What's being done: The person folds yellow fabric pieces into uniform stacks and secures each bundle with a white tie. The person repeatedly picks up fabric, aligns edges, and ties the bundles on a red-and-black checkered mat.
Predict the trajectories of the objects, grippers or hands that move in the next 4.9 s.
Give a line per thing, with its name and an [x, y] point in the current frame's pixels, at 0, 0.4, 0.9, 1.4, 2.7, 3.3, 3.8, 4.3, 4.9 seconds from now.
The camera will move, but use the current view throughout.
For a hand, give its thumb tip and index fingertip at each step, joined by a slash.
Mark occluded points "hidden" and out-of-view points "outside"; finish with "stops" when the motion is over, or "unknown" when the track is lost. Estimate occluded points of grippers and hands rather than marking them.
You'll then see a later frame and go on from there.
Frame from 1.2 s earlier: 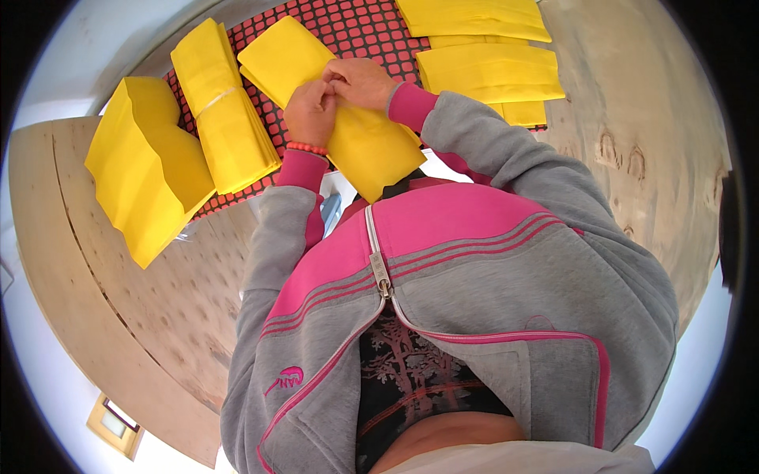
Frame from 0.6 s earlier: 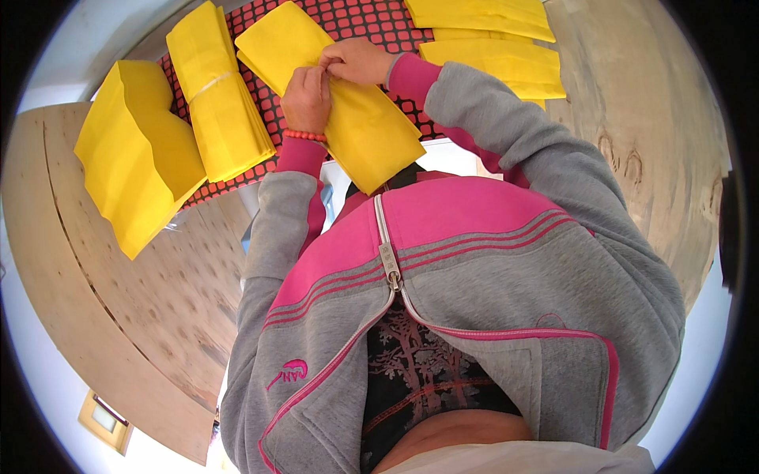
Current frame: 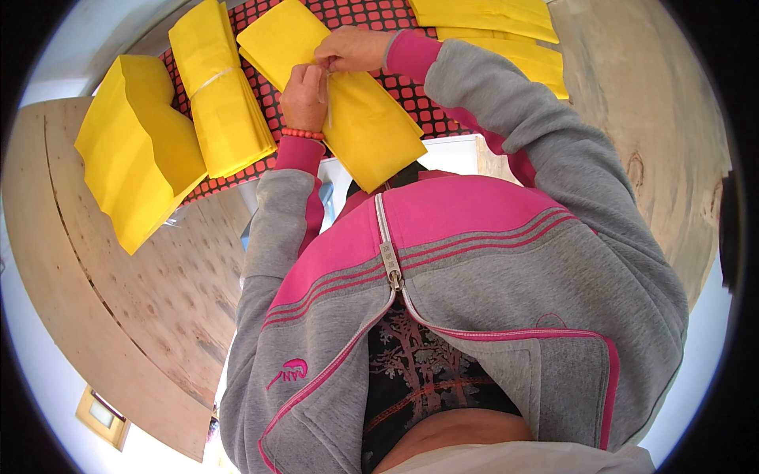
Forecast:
thin white tie: [326, 68] [323, 78] [319, 80] [321, 83] [326, 78] stops
left hand: [324, 72]/[320, 73] [317, 82]/[314, 84] stops
right hand: [330, 68]/[330, 64] [339, 56]/[342, 53] [325, 71]/[322, 69] [326, 72]/[326, 66] unknown

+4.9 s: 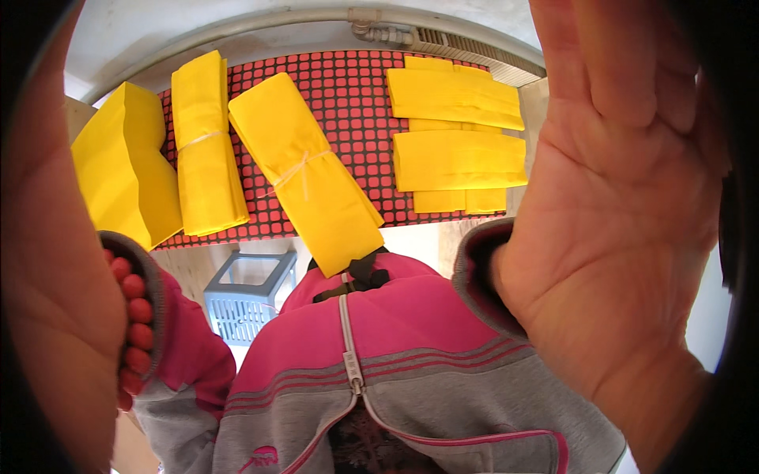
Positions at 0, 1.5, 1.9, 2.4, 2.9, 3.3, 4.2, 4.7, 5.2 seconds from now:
black phone: hidden hidden hidden hidden hidden hidden [200, 276] [219, 366] [220, 424]
left hand: [125, 314]/[62, 225] [218, 323]/[149, 213] [316, 299]/[318, 202] [181, 437]/[148, 423] [264, 387]/[263, 381] [283, 378]/[284, 375] [262, 363]/[262, 356] [218, 371]/[217, 356] [207, 422]/[204, 396]
right hand: [608, 334]/[648, 167] [641, 203]/[597, 44] [621, 210]/[574, 55] [323, 401]/[285, 366] [246, 291]/[245, 277] [208, 232]/[207, 223] [214, 278]/[213, 279] [236, 373]/[234, 375] [255, 445]/[221, 417]

